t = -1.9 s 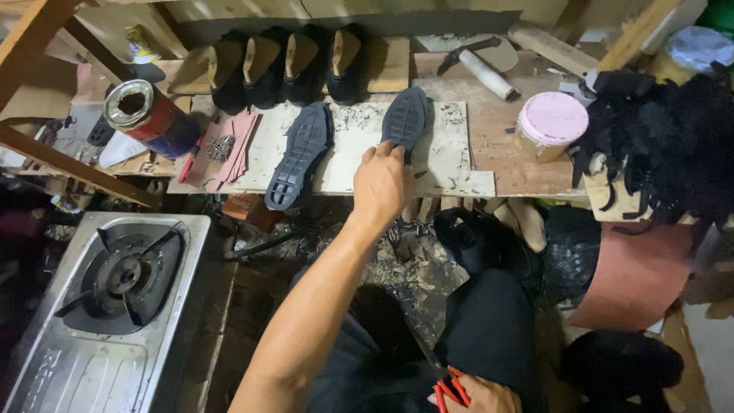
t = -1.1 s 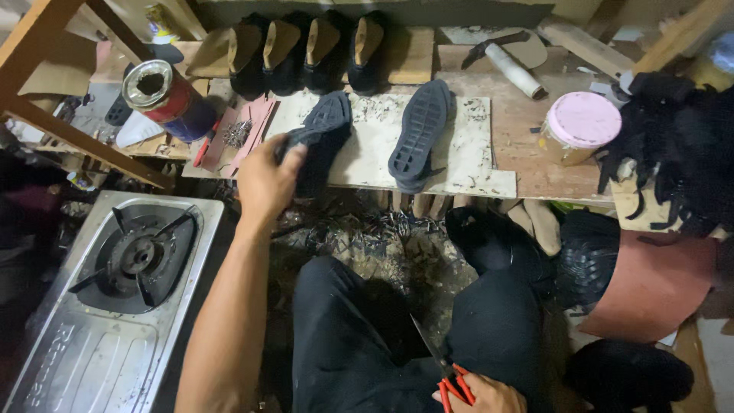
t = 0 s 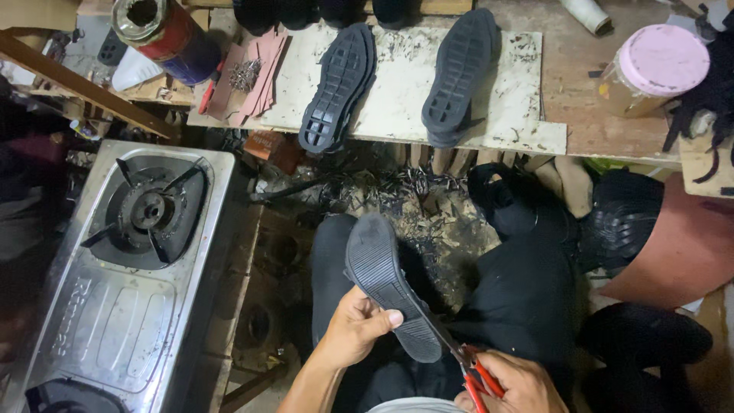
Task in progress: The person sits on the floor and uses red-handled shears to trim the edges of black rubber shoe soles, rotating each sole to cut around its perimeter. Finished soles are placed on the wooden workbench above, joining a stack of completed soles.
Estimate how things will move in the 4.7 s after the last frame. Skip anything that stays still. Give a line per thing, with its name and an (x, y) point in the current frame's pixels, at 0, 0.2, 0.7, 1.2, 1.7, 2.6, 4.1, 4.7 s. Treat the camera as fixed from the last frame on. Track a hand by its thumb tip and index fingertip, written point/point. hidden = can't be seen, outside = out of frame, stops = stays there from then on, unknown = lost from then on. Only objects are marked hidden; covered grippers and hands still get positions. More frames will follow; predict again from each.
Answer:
red-handled shears: (463, 358) (462, 360) (462, 370) (462, 377) (488, 352) (458, 343) (477, 355) (472, 360)
black rubber shoe sole: (390, 287) (386, 282) (392, 298) (397, 307) (412, 307) (407, 321) (392, 335) (392, 350)
left hand: (400, 318)/(402, 285) (392, 318)/(394, 284) (397, 311)/(396, 292) (403, 319)/(406, 293) (413, 317)/(412, 292) (396, 324)/(400, 287) (379, 334)/(390, 322) (383, 346)/(394, 337)
right hand: (458, 393)/(465, 354) (458, 396)/(468, 375) (465, 402)/(462, 363) (451, 402)/(454, 377) (461, 374)/(473, 354) (447, 381)/(466, 334) (481, 400)/(491, 363) outside/(482, 346)

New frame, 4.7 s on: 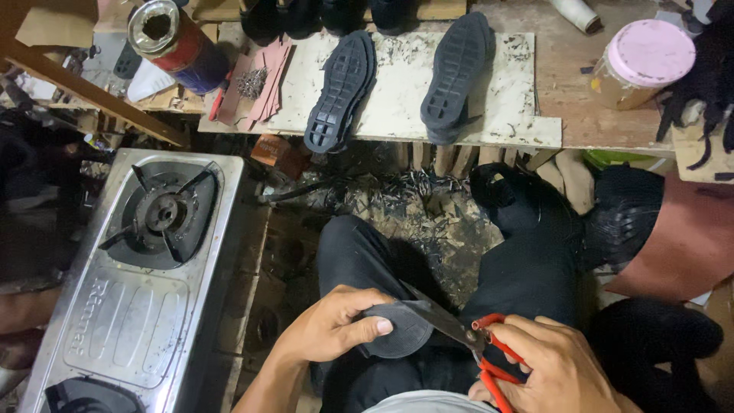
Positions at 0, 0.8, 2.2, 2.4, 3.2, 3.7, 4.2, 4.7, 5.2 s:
red-handled shears: (475, 341) (486, 371) (467, 313) (458, 319) (438, 337) (441, 337) (448, 339) (451, 345) (454, 343)
black rubber shoe sole: (397, 327) (392, 350) (396, 285) (405, 306) (332, 281) (344, 284) (366, 285) stops
left hand: (388, 325)/(399, 318) (384, 354)/(390, 342) (390, 316)/(398, 280) (388, 317)/(388, 280) (342, 301)/(330, 266) (355, 309)/(345, 266) (371, 314)/(369, 276) (369, 301)/(362, 266) (376, 305)/(370, 270)
right hand: (485, 391)/(484, 327) outside/(501, 365) (443, 344)/(454, 342) (436, 349)/(448, 334) (434, 378)/(444, 335) (436, 380)/(443, 331) (441, 377)/(449, 325) (450, 376)/(455, 337) (464, 368)/(459, 331)

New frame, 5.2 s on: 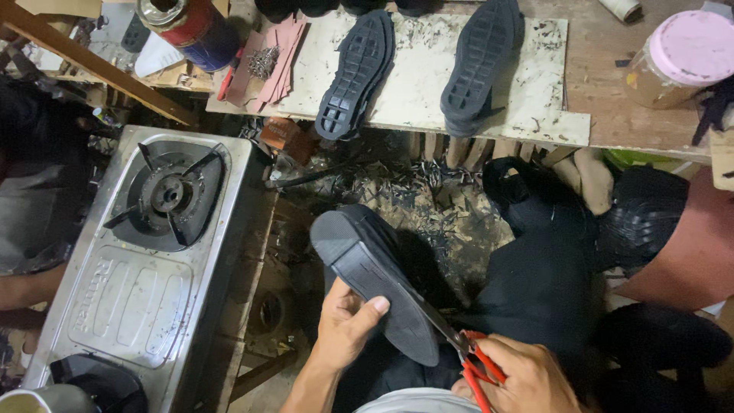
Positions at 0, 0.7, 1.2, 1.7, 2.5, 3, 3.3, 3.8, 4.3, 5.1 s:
red-handled shears: (462, 346) (461, 345) (458, 355) (456, 358) (459, 342) (455, 310) (480, 336) (489, 351) (508, 374) (476, 312)
black rubber shoe sole: (376, 286) (389, 285) (401, 307) (392, 308) (399, 299) (418, 308) (406, 311) (425, 327) (388, 313) (416, 320)
left hand: (384, 304)/(380, 267) (386, 305)/(384, 264) (396, 296)/(394, 268) (391, 296)/(389, 265) (374, 277)/(387, 257) (413, 308)/(423, 280) (400, 313)/(412, 276) (421, 334)/(435, 302) (405, 342)/(422, 309) (406, 290)/(440, 309)
right hand: (471, 372)/(468, 334) (456, 381)/(471, 362) (450, 381)/(461, 357) (450, 386)/(453, 348) (457, 378)/(468, 354) (449, 358)/(465, 306) (477, 386)/(497, 346) (494, 401)/(502, 341) outside/(536, 389) (475, 346)/(501, 306)

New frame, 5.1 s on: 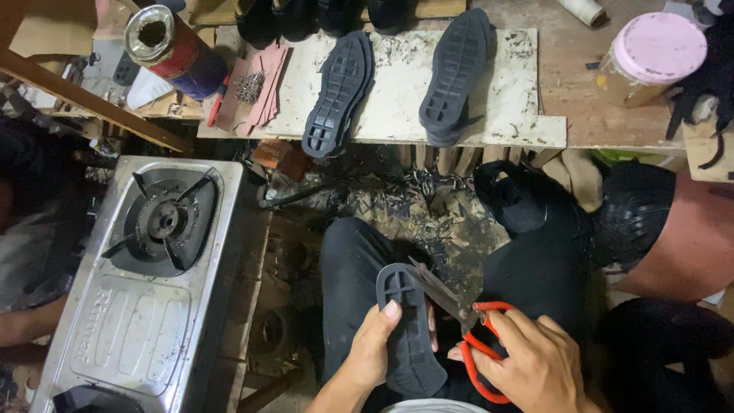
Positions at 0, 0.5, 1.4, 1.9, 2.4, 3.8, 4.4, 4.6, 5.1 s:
red-handled shears: (466, 318) (500, 321) (497, 331) (498, 324) (493, 319) (473, 353) (469, 360) (471, 361) (494, 351)
black rubber shoe sole: (407, 329) (393, 317) (457, 68) stops
black rubber shoe sole: (337, 94) (337, 94) (337, 94) (337, 94) (372, 138) (397, 274) (397, 284) (408, 290) (424, 294)
left hand: (394, 301)/(430, 317) (384, 290)/(409, 259) (470, 109)/(432, 85) (370, 109)/(341, 83) (357, 189)/(370, 163) (399, 285)/(403, 268) (401, 290)/(404, 270) (411, 301)/(415, 278) (426, 307)/(423, 276)
right hand: (467, 352)/(489, 310) (494, 350)/(510, 314) (493, 354)/(507, 329) (487, 346)/(507, 328) (488, 335)/(501, 323) (466, 386)/(479, 369) (463, 388)/(466, 356) (462, 386)/(464, 356) (468, 373)/(476, 351)

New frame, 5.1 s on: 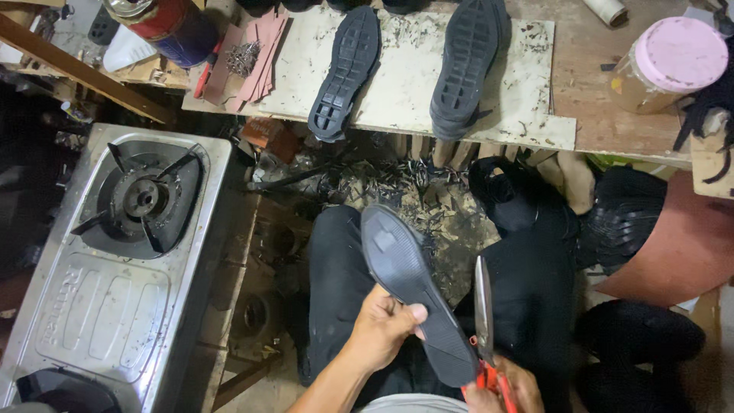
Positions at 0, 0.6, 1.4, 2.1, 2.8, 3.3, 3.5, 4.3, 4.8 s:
red-handled shears: (485, 353) (458, 329) (462, 340) (463, 342) (481, 347) (484, 349) (493, 357) (474, 336) (483, 325)
black rubber shoe sole: (417, 293) (412, 297) (417, 309) (424, 322) (406, 319) (410, 326) (415, 333) (444, 354) (425, 309)
left hand: (423, 310)/(422, 277) (409, 303)/(409, 273) (412, 316)/(413, 290) (402, 312)/(407, 293) (392, 316)/(400, 301) (396, 324)/(405, 309) (398, 331)/(409, 316) (441, 365)/(455, 325) (408, 318)/(413, 283)
right hand: (457, 374)/(466, 353) (443, 365)/(466, 321) (449, 379)/(466, 328) (454, 385)/(471, 330) (473, 393)/(490, 337) (480, 397)/(495, 346) (491, 405)/(505, 360) (464, 368)/(473, 350) (455, 351)/(464, 331)

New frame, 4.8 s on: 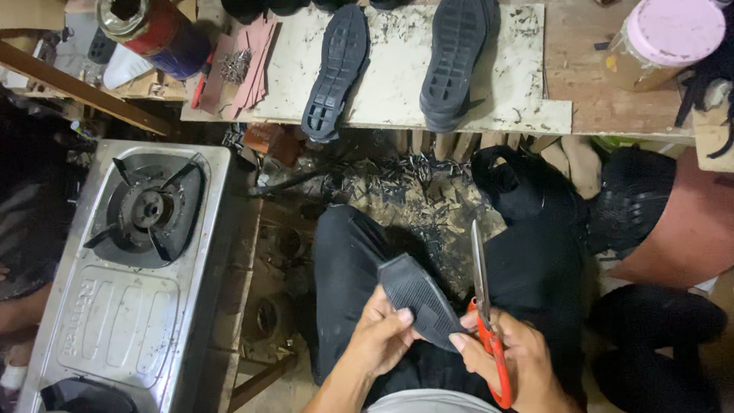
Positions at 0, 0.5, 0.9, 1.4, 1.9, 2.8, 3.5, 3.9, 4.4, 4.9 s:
red-handled shears: (483, 315) (468, 334) (473, 347) (477, 352) (476, 358) (473, 349) (463, 346) (464, 353) (459, 355) (456, 328)
black rubber shoe sole: (422, 302) (374, 271) (370, 277) (381, 287) (385, 296) (413, 306) (398, 304) (397, 308) (411, 319) (403, 303)
left hand: (406, 312)/(412, 277) (376, 283)/(367, 253) (376, 300)/(366, 265) (391, 315)/(384, 278) (397, 329)/(396, 289) (423, 354)/(435, 325) (403, 305)/(395, 266) (400, 308)/(395, 269) (412, 316)/(410, 277) (383, 296)/(390, 272)
right hand: (456, 342)/(465, 321) (461, 373)/(475, 318) (469, 386)/(479, 341) (477, 393)/(479, 352) (473, 403)/(480, 352) (461, 375)/(487, 360) (450, 380)/(467, 342) (455, 385)/(472, 367) (447, 386)/(457, 374) (448, 373)/(465, 319)

